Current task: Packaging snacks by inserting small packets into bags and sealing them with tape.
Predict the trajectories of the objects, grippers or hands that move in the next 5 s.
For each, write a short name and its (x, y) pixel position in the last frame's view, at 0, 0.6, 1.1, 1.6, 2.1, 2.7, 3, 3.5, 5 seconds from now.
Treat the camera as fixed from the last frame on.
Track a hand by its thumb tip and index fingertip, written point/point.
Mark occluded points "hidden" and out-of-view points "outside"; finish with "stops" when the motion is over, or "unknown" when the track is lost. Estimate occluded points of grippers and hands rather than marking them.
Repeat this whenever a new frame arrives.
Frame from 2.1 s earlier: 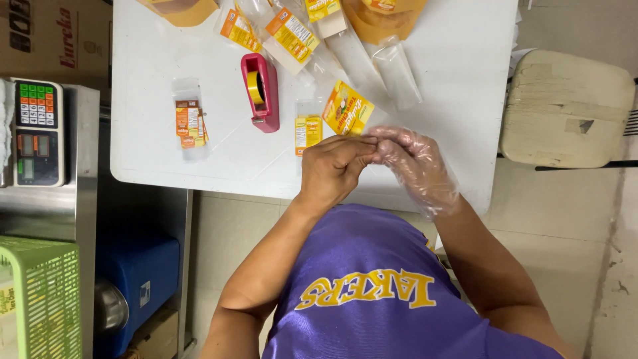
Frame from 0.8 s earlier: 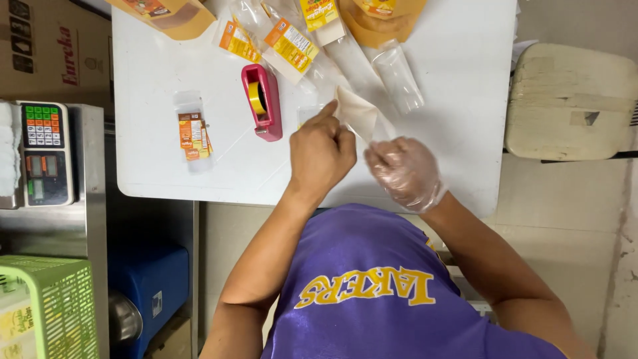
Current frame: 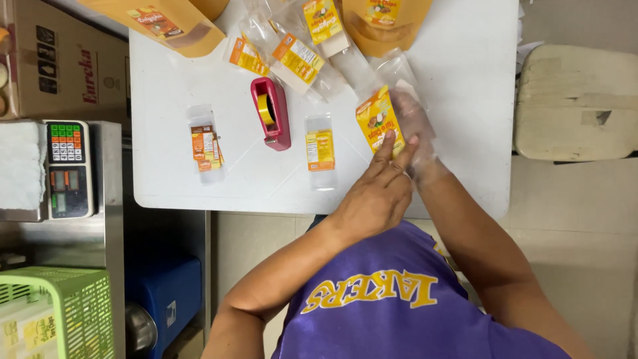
clear pouch with yellow taro chips label: (389, 122) (402, 152) (420, 165) (416, 174) (414, 171) (402, 172) (403, 182) (389, 187) (363, 194)
left hand: (414, 186)/(407, 183) (428, 160)/(393, 132) (371, 123)/(379, 125) (375, 125)/(380, 119) (366, 126)/(374, 116) (307, 137)/(303, 123) (273, 135)/(275, 138) (281, 150)/(282, 146) (280, 145)/(283, 145)
right hand: (368, 109)/(363, 96) (367, 139)/(378, 121) (387, 136)/(384, 130) (389, 145)/(381, 128) (394, 121)/(377, 129) (356, 163)/(353, 155) (357, 162)/(350, 158) (351, 168)/(344, 165) (304, 198)/(301, 188)

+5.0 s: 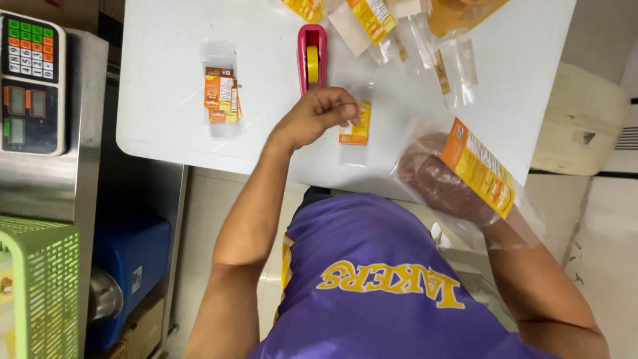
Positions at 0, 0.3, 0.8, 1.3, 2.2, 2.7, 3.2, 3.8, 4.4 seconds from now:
clear pouch with yellow taro chips label: (469, 179) (500, 200) (518, 193) (488, 154) outside outside stops
clear pouch with yellow taro chips label: (356, 126) (356, 126) (356, 126) (356, 126) (356, 126) (359, 124) (386, 130) (503, 180) (537, 179)
left hand: (360, 110)/(361, 112) (432, 168)/(417, 174) (476, 178)/(451, 182) (443, 138)/(441, 119) outside (353, 146)/(333, 135) (383, 152)/(378, 150) (440, 93)/(430, 74) (501, 152)/(511, 140)
right hand: (405, 175)/(404, 164) (430, 196)/(429, 184) (460, 180)/(459, 171) (439, 163)/(438, 150) (454, 142)/(451, 135) (446, 157)/(445, 153) (451, 162)/(447, 154) (486, 149)/(480, 148) (516, 160)/(512, 154)

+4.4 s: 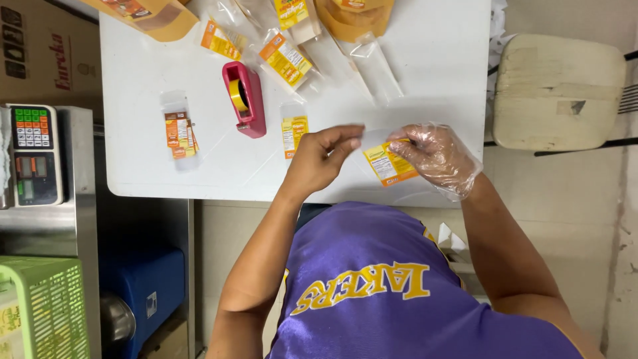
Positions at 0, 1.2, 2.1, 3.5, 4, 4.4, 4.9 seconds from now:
clear pouch with yellow taro chips label: (390, 163) (343, 92) (356, 80) (346, 106) (365, 108) (358, 126) (360, 124)
left hand: (357, 142)/(364, 130) (363, 132)/(362, 139) (351, 135)/(353, 129) (373, 141)/(366, 139) (351, 121)/(317, 107) (372, 113)/(352, 101) (319, 95)/(321, 74)
right hand: (392, 146)/(389, 141) (367, 129)/(368, 133) (368, 128)/(366, 132) (334, 77)/(331, 60) (337, 98)/(353, 73) (326, 105)/(333, 96) (326, 122)/(336, 101)

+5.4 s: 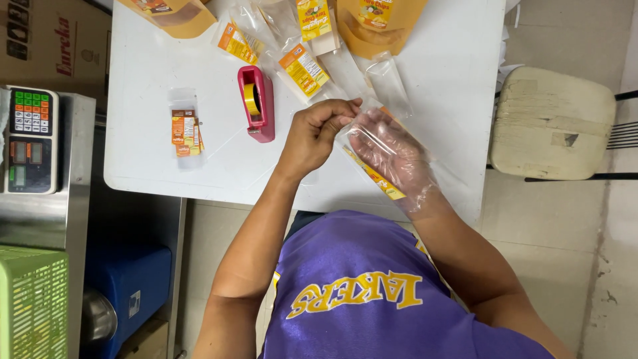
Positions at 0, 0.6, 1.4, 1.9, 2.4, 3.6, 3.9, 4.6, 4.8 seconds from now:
clear pouch with yellow taro chips label: (394, 160) (391, 162) (402, 157) (397, 174) (389, 171) (370, 178) (364, 177) (357, 172) (354, 171)
left hand: (354, 117)/(358, 118) (339, 103)/(352, 107) (344, 110)/(355, 102) (355, 125)/(362, 121) (339, 130)/(355, 123) (252, 121)/(250, 125) (257, 126)/(259, 126) (266, 140)/(263, 144) (265, 138)/(267, 141)
right hand: (381, 128)/(374, 119) (369, 144)/(357, 138) (365, 140)/(357, 133) (359, 150)/(356, 142) (350, 148)/(346, 141) (333, 159)/(330, 151) (328, 158)/(325, 151) (323, 150)/(320, 144) (320, 150)/(317, 145)

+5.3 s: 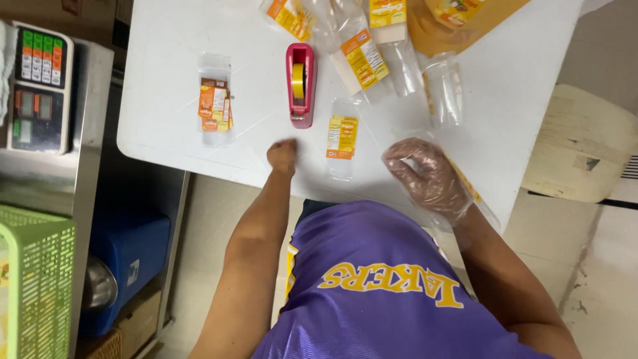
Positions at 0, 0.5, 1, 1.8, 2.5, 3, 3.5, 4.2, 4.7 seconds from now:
clear pouch with yellow taro chips label: (444, 184) (508, 209) (514, 232) (486, 217) (485, 181) (458, 187) (391, 188) (240, 64) (246, 63)
left hand: (296, 140)/(292, 142) (422, 161)/(412, 169) (450, 196)/(431, 201) (413, 189)/(405, 200) (389, 110)/(397, 99) (427, 159)/(425, 120) (355, 165)/(352, 135) (240, 78)/(234, 94) (292, 129)/(298, 138)
right hand: (390, 163)/(389, 158) (498, 165)/(493, 176) (508, 188)/(503, 194) (412, 213)/(403, 210) (450, 149)/(436, 154) (422, 153)/(415, 150) (370, 187)/(361, 185) (370, 176)/(366, 171) (371, 176)/(370, 174)

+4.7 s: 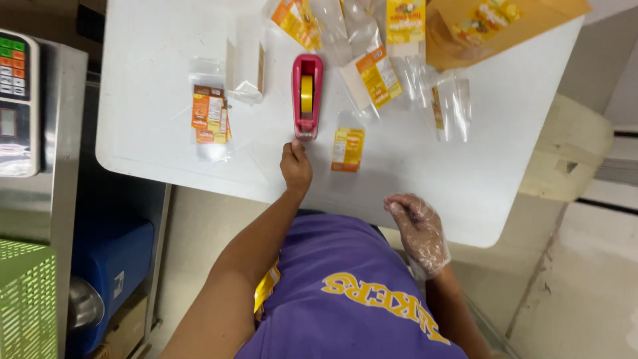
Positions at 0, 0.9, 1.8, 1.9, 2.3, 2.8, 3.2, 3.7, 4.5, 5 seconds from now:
clear pouch with yellow taro chips label: (348, 150) (333, 149) (491, 274) (517, 266) (491, 276) (458, 233) (454, 203) (471, 214) (516, 246) (508, 251)
left hand: (294, 141)/(300, 149) (330, 161)/(315, 152) (426, 218)/(427, 213) (431, 215)/(430, 215) (442, 231)/(443, 230) (420, 224)/(415, 213) (400, 199)/(391, 205) (446, 212)/(440, 201) (474, 266)/(460, 257) (479, 233)/(438, 183)
right hand: (391, 203)/(388, 200) (415, 228)/(413, 224) (439, 210)/(457, 202) (454, 213)/(469, 197) (460, 234)/(456, 223) (425, 210)/(425, 217) (422, 187)/(426, 194) (439, 183)/(435, 163) (468, 145)/(475, 126) (432, 175)/(460, 163)

